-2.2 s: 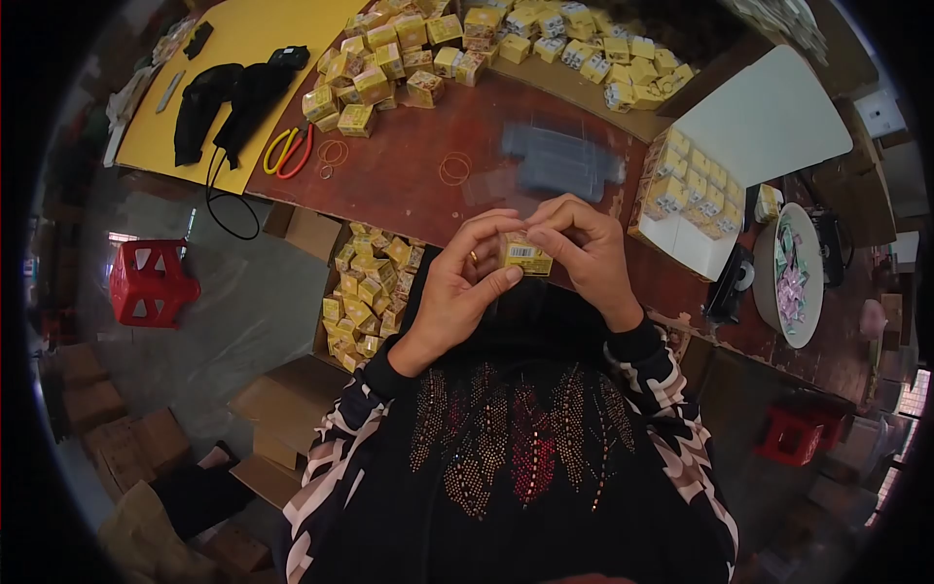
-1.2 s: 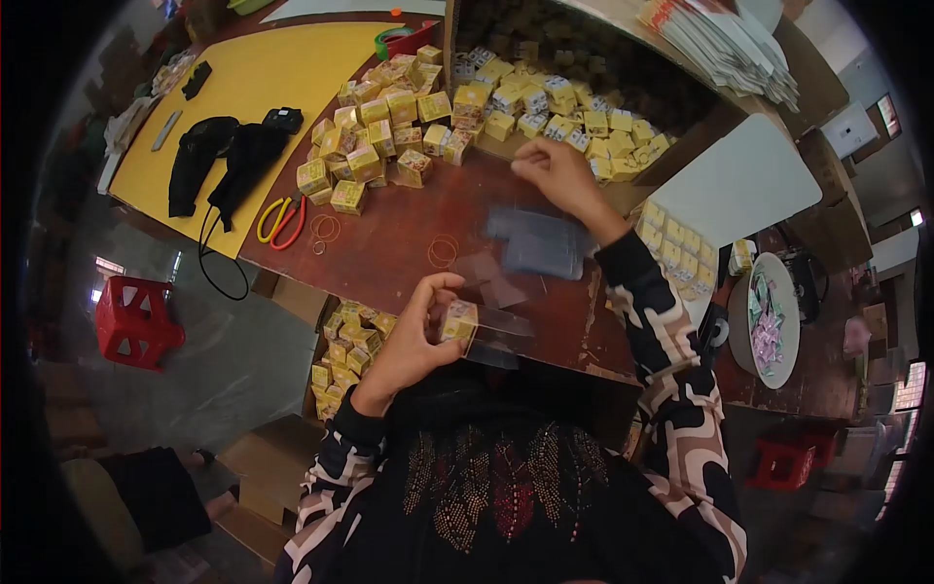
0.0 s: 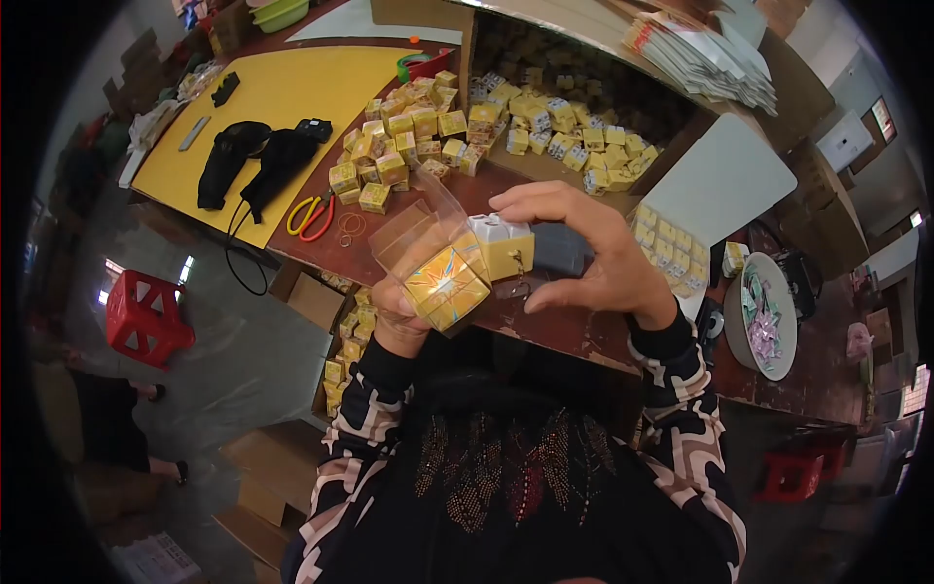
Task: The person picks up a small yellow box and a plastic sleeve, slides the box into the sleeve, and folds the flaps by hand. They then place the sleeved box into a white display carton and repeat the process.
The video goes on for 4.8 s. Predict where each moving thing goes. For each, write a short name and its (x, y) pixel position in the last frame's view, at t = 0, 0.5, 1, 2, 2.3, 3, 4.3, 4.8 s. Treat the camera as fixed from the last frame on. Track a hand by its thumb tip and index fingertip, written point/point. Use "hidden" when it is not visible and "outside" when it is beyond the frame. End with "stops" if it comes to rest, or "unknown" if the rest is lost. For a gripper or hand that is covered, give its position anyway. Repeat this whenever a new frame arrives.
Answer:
small yellow printed box: (445, 288) (484, 272) (511, 283) (525, 398) (524, 398) (528, 403) (571, 381) (574, 379)
clear plastic sleeve: (430, 260) (487, 240) (516, 262) (528, 384) (527, 387) (530, 391) (577, 364) (580, 361)
yellow keychain toy with white keys: (501, 245) (568, 218) (531, 241) (529, 377) (528, 381) (530, 388) (577, 356) (580, 353)
left hand: (401, 303)/(465, 227) (458, 288)/(490, 227) (508, 303)/(499, 250) (525, 377)/(528, 353) (522, 378)/(524, 364) (526, 377)/(528, 366) (562, 369)/(574, 351) (566, 360)/(576, 342)
right hand: (520, 293)/(514, 211) (563, 250)/(577, 196) (531, 264)/(543, 218) (539, 376)/(541, 358) (540, 385)/(547, 372) (542, 381)/(545, 376) (718, 352)/(712, 354) (707, 369)/(703, 369)

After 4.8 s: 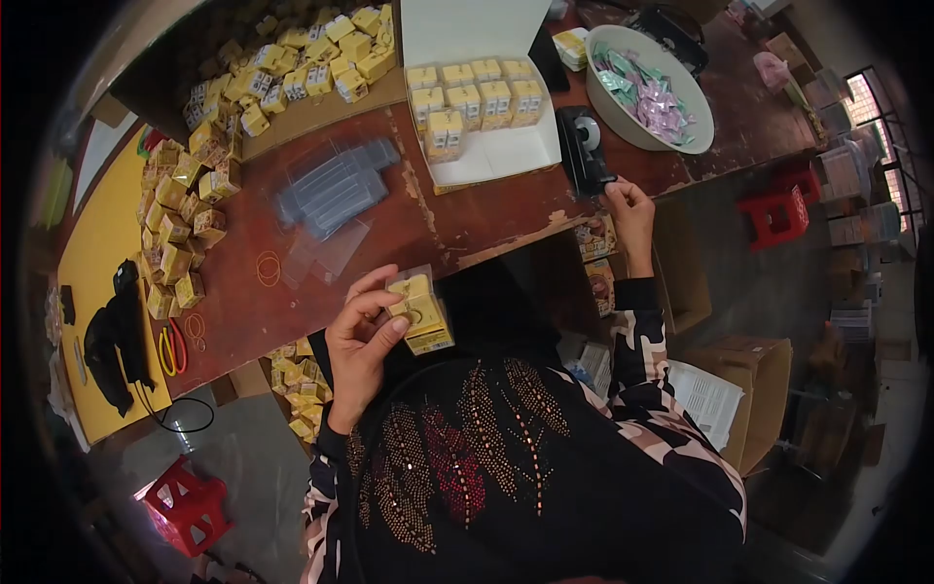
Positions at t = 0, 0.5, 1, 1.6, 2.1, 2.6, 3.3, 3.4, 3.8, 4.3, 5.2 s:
small yellow printed box: (428, 336) (415, 286) (407, 276) (436, 290) (458, 293) (462, 295) (446, 269) (437, 264) (421, 246) (415, 250) (492, 283)
clear plastic sleeve: (420, 311) (408, 262) (404, 258) (419, 270) (457, 302) (462, 303) (447, 279) (440, 276) (417, 253) (411, 257) (475, 263)
yellow keychain toy with white keys: (416, 301) (404, 258) (402, 256) (408, 262) (455, 323) (458, 325) (454, 303) (448, 299) (400, 272) (393, 275) (463, 245)
left hand: (404, 322)/(399, 297) (411, 289)/(408, 268) (410, 288)/(415, 278) (413, 287)/(383, 245) (451, 328)/(446, 277) (454, 330)/(448, 277) (448, 308)/(432, 250) (438, 302)/(420, 243) (422, 284)/(389, 234) (414, 289)/(380, 240) (467, 304)/(497, 289)
right hand: (610, 186)/(607, 187) (502, 250)/(504, 190) (433, 268)/(432, 211) (441, 295)/(420, 218) (622, 156)/(624, 158) (609, 163)/(603, 166) (609, 185)/(608, 189) (614, 185)/(616, 191) (529, 231)/(527, 189) (440, 268)/(440, 209) (486, 214)/(454, 208)

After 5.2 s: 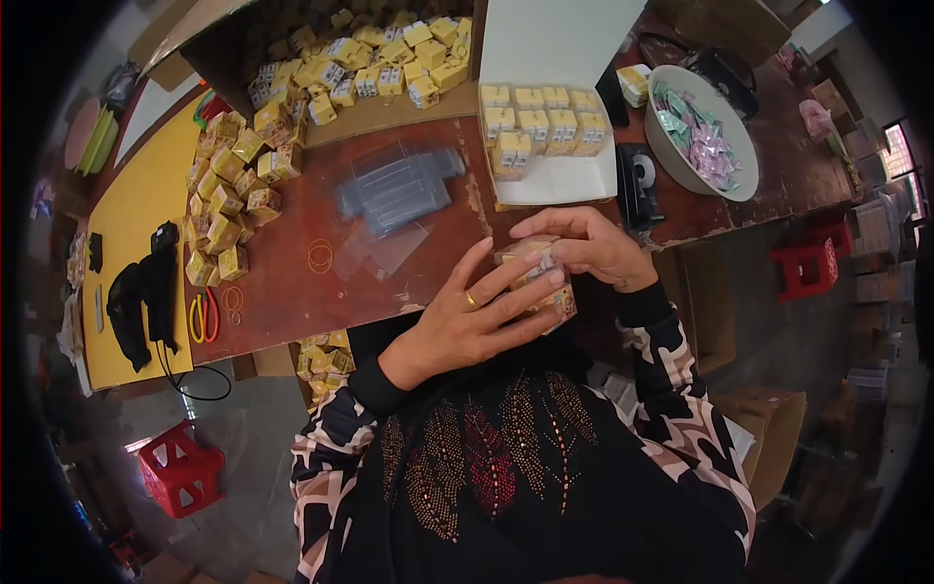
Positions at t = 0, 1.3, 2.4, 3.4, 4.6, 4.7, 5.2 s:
small yellow printed box: (550, 302) (536, 169) (536, 169) hidden hidden hidden hidden
clear plastic sleeve: (537, 282) (537, 159) stops
yellow keychain toy with white keys: (528, 263) (541, 151) stops
clear plastic sleeve: hidden (377, 146) (377, 333) (351, 295) (277, 339) (280, 340) (256, 336)
small yellow printed box: (289, 161) (289, 161) (289, 161) (289, 161) (289, 161) (289, 160) (265, 216)
small yellow printed box: hidden hidden (274, 137) (274, 137) (274, 137) (274, 137) (243, 181)
left hand: (523, 319)/(556, 308) (373, 147)/(362, 129) (398, 290)/(422, 278) (369, 309)/(363, 279) (263, 349)/(272, 314) (258, 350)/(274, 319) (266, 356)/(254, 327)
right hand: (553, 237)/(521, 227) (563, 176)/(559, 154) (430, 305)/(412, 271) (374, 292)/(349, 264) (293, 167)/(296, 139) (288, 171)/(292, 139) (272, 230)/(240, 193)

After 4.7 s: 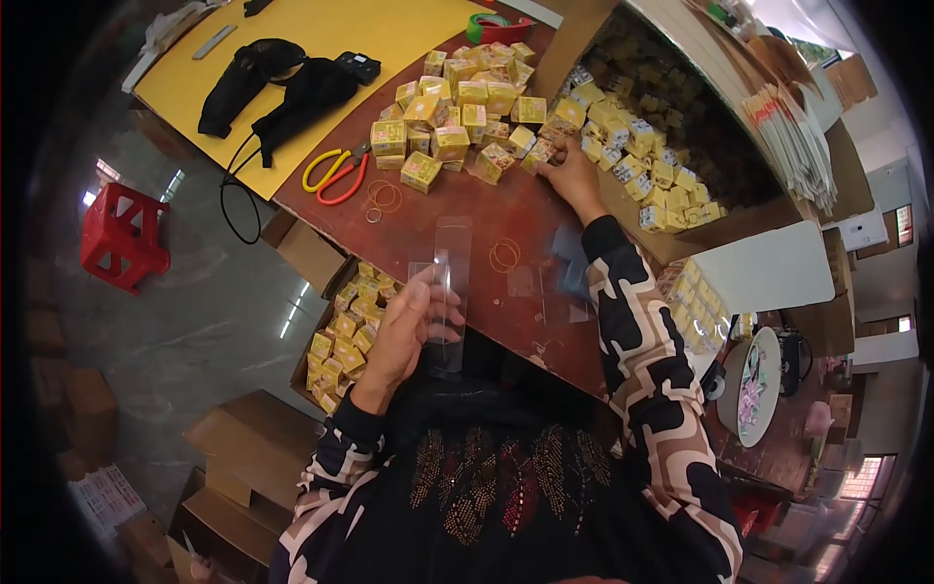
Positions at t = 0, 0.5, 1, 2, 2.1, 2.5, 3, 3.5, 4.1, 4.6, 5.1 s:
clear plastic sleeve: (444, 296) (442, 277) (496, 335) (556, 365) (560, 369) (583, 368) (587, 382) (589, 375) (584, 375) (577, 358) (568, 359)
small yellow printed box: (537, 156) (558, 209) (606, 343) (619, 352) (612, 361) (595, 353) (598, 370) (601, 363) (595, 364) (584, 342) (542, 355)
small yellow printed box: (558, 133) (564, 159) (565, 183) stops
left hand: (423, 287)/(443, 269) (446, 308)/(438, 263) (493, 344)/(484, 293) (556, 383)/(561, 330) (561, 384)/(565, 332) (575, 377)/(571, 313) (582, 378)/(592, 339) (587, 377)/(588, 322) (581, 373)/(592, 332) (568, 351)/(569, 318) (540, 369)/(555, 322)
right hand: (534, 164)/(556, 146) (557, 226)/(566, 172) (596, 353)/(610, 313) (617, 366)/(625, 336) (611, 370)/(615, 341) (596, 364)/(609, 331) (600, 370)/(608, 342) (600, 365)/(608, 351) (600, 351)/(600, 349) (594, 364)/(595, 325) (665, 218)/(664, 207)

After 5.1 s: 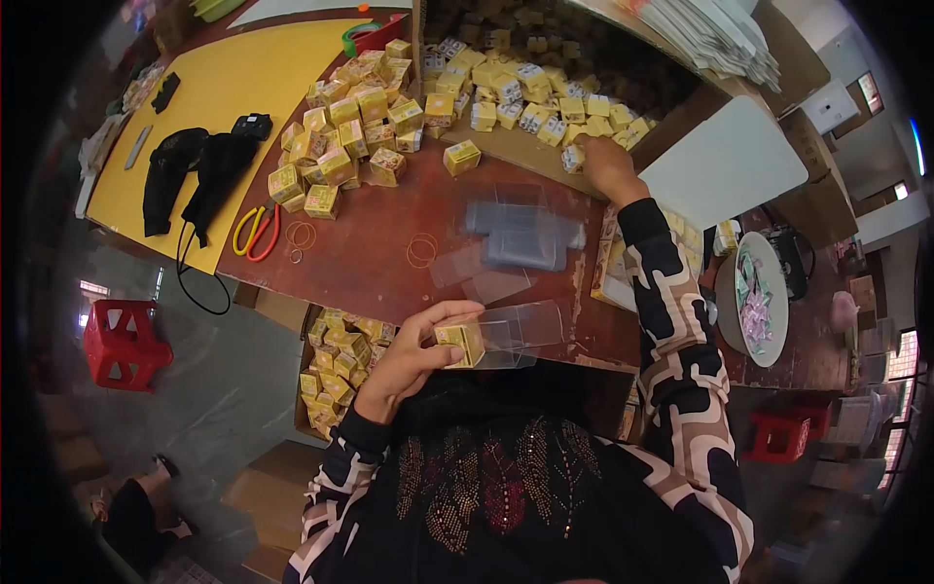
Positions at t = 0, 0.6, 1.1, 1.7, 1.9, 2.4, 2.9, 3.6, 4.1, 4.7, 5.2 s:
clear plastic sleeve: (493, 337) (423, 292) (531, 353) (476, 497) (456, 526) (513, 396) (526, 322) (531, 354) (524, 369) stops
small yellow printed box: (460, 342) (420, 314) (510, 356) (439, 460) (443, 478) (486, 412) (520, 340) (534, 381) (521, 394) stops
yellow keychain toy with white keys: (574, 158) (549, 180) (528, 294) (540, 417) (556, 470) (579, 367) (569, 290) (531, 346) (528, 361) stops
left hand: (460, 356)/(472, 302) (400, 324)/(440, 261) (491, 391)/(521, 291) (414, 494)/(491, 464) (402, 505)/(480, 491) (402, 431)/(506, 326) (520, 366)/(510, 299) (528, 381)/(522, 310) (516, 365)/(500, 315) (525, 365)/(513, 312) (527, 361)/(516, 311)
right hand: (585, 153)/(582, 142) (564, 200)/(560, 159) (528, 309)/(524, 266) (591, 417)/(601, 364) (589, 472)/(571, 443) (570, 398)/(564, 347) (551, 307)/(594, 257) (538, 356)/(545, 303) (541, 355)/(550, 331) (529, 347)/(531, 328) (533, 330)/(532, 331)

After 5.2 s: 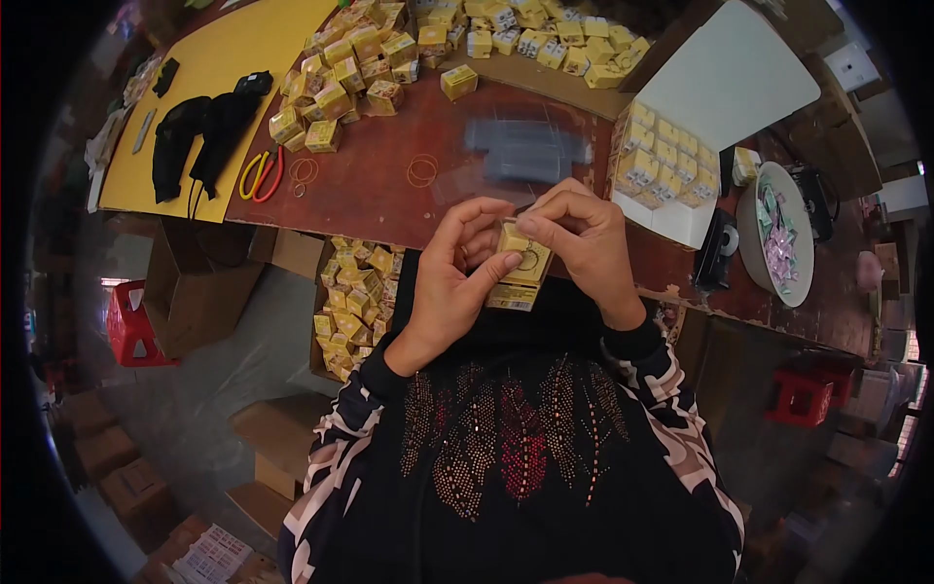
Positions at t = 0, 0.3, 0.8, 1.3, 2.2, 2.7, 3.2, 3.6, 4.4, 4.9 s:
clear plastic sleeve: (520, 266) (519, 263) (525, 265) (525, 292) (526, 335) (521, 342) (541, 284) (574, 273) (604, 274) (617, 239)
small yellow printed box: (512, 293) (514, 289) (520, 291) (520, 317) (521, 358) (517, 363) (542, 310) (573, 298) (602, 302) (608, 259)
yellow keychain toy with white keys: (524, 253) (522, 248) (529, 253) (530, 280) (529, 328) (523, 333) (540, 273) (573, 261) (604, 264) (619, 238)
left hand: (520, 257)/(505, 203) (516, 253)/(505, 202) (521, 251)/(512, 200) (521, 271)/(519, 236) (522, 324)/(522, 287) (516, 325)/(516, 306) (524, 288)/(521, 267) (555, 278)/(554, 257) (583, 269)/(584, 250) (605, 269)/(616, 261)
right hand: (525, 223)/(526, 226) (526, 226)/(523, 225) (534, 216)/(535, 220) (536, 245)/(536, 247) (537, 298)/(541, 303) (539, 321)/(536, 317) (754, 253)/(750, 250) (728, 271)/(721, 279) (719, 295)/(715, 297) (643, 282)/(652, 251)

